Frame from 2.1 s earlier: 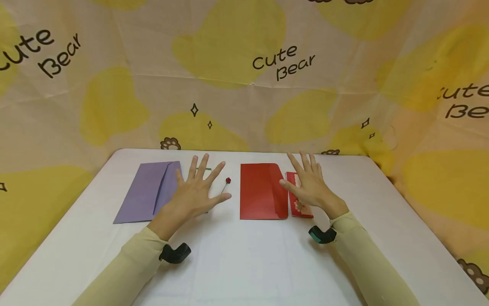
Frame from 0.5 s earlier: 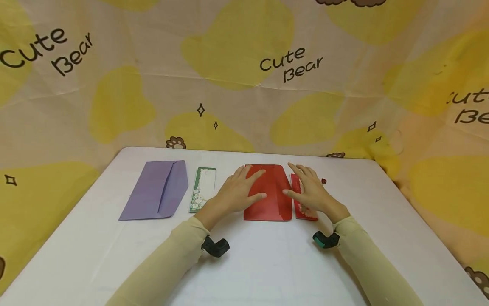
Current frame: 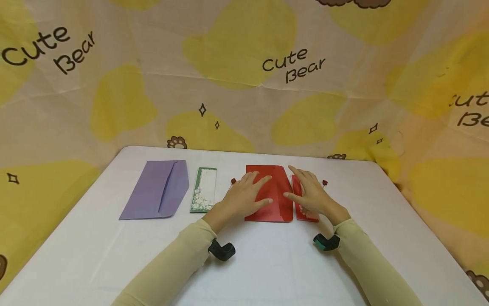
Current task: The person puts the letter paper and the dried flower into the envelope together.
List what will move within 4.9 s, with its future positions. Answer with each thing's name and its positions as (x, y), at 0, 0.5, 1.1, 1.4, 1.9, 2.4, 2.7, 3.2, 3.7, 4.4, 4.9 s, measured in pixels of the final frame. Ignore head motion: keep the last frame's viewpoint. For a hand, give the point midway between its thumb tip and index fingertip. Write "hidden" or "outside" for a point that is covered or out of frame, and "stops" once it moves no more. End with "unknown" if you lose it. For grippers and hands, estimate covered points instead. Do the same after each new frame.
left hand: (269, 189) (271, 195) (275, 200) (277, 198) (277, 202) (278, 202) (277, 202) (275, 202) (275, 197) stops
right hand: (284, 181) (283, 186) (283, 193) (283, 196) stops

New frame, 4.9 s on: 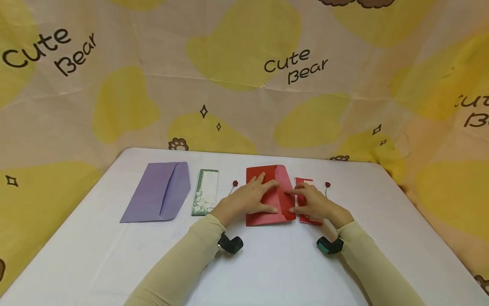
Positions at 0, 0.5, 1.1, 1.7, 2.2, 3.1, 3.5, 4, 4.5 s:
right hand: (285, 201) (285, 201) (303, 182) (311, 182) (309, 185) (305, 203) (305, 210) stops

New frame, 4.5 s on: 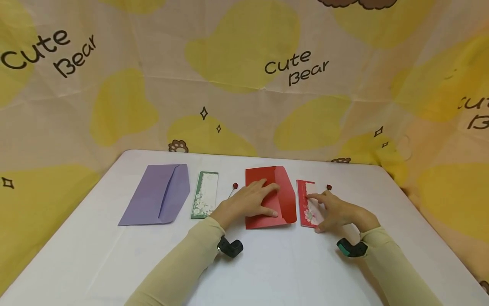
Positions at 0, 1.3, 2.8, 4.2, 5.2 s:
red floral letter paper: (310, 203) (309, 198) (309, 198) (308, 185) (295, 192)
right hand: (307, 215) (309, 211) (312, 201) (312, 188) (299, 195)

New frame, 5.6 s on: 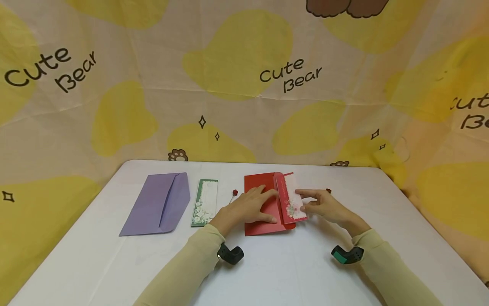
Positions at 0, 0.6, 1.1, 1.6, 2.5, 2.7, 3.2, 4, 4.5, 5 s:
red floral letter paper: (291, 198) (289, 199) (285, 199) (283, 199) (280, 199) (279, 199) (278, 199) hidden hidden hidden
right hand: (295, 200) (293, 201) (289, 200) (286, 198) (279, 199) (278, 200) (275, 199) (273, 200) stops

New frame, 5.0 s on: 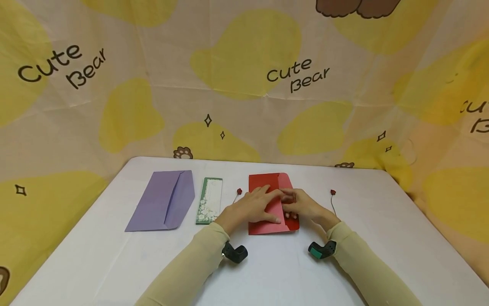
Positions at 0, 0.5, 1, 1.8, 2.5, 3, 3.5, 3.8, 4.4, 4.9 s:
right hand: (275, 200) (275, 204) (278, 204) (292, 193) (303, 189) (307, 190) (307, 189) (308, 189) (313, 191) (321, 190)

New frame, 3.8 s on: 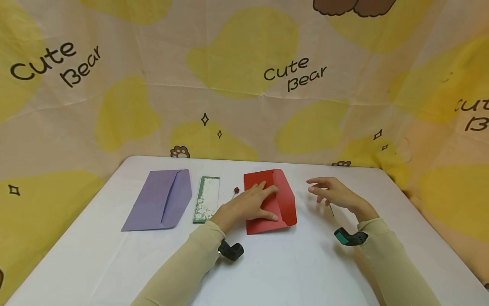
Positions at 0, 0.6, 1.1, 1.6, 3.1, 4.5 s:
right hand: (305, 188) (310, 189) (318, 189) (325, 194) (328, 201) (328, 202)

